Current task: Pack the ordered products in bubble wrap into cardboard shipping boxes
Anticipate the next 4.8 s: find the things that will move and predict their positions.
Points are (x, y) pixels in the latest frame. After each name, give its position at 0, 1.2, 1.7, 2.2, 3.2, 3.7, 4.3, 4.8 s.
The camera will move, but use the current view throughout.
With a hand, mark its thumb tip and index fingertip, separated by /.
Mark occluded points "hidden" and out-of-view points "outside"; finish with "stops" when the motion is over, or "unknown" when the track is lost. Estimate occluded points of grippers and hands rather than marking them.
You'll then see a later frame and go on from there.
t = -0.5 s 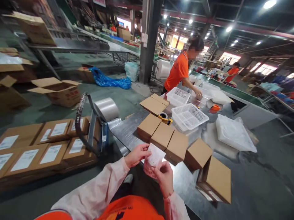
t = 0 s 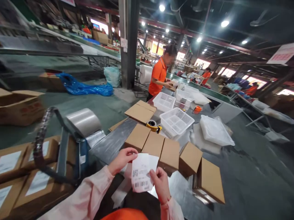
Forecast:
long white label backing strip: (142, 174) (129, 155) (135, 154) (141, 153) (127, 155) (118, 155) (146, 158) (147, 170)
white shipping label: (145, 166) (136, 140) (138, 135) (141, 130) stops
white shipping label: (142, 184) (127, 156) (137, 151) (146, 145) (153, 142) stops
white shipping label: hidden hidden hidden hidden hidden hidden (144, 144) (152, 158)
left hand: (140, 155)/(138, 153) (133, 147)/(133, 150) unknown

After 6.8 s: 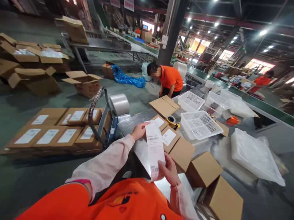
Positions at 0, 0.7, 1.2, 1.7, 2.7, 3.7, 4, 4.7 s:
long white label backing strip: (155, 150) (153, 146) stops
right hand: (159, 161)/(159, 152) (156, 162)/(156, 156) (154, 164)/(155, 157) (152, 165)/(152, 159) unknown

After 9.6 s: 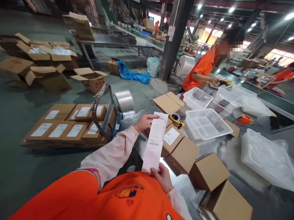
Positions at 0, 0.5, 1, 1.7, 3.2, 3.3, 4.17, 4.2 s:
long white label backing strip: (155, 143) (155, 142) (157, 142) (159, 148) (160, 185) (153, 183) (180, 199) (181, 199)
white shipping label: (158, 125) (159, 124) (161, 125) (161, 130) (180, 152) (183, 152) stops
white shipping label: (153, 151) (153, 151) (155, 151) (158, 151) (165, 177) (157, 176) (187, 195) (188, 195)
left hand: (156, 122)/(160, 118) (157, 121)/(160, 117) (160, 121)/(162, 117) (158, 127)/(161, 122) (161, 189)/(157, 194) (156, 189)/(153, 195) (189, 190)/(181, 194) (191, 190)/(183, 193)
right hand: (151, 168)/(149, 163) (152, 167)/(150, 162) (153, 166)/(151, 162) (158, 168)/(156, 162) (181, 147)/(185, 141) (175, 151)/(178, 143) (195, 192)/(192, 195) (197, 192)/(194, 195)

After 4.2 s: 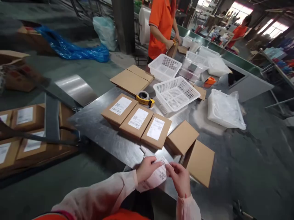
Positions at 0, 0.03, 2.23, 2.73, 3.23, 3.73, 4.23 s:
long white label backing strip: (154, 174) (155, 174) hidden (176, 166) (156, 171) (136, 177) outside
white shipping label: (160, 168) (161, 168) (182, 136) stops
right hand: (166, 164)/(166, 165) (168, 163)/(167, 164) (198, 153)/(205, 145) (200, 187)/(175, 169) (170, 181)/(167, 175) (149, 172)/(147, 167) outside

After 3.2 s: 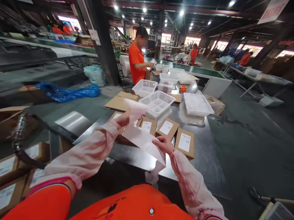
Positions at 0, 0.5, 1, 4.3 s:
long white label backing strip: (142, 137) (131, 144) (162, 187) hidden
left hand: (142, 111)/(140, 119) (127, 139)/(126, 141) unknown
right hand: (151, 141)/(152, 144) (138, 139)/(138, 140) (185, 157)/(183, 158) (191, 180)/(198, 172)

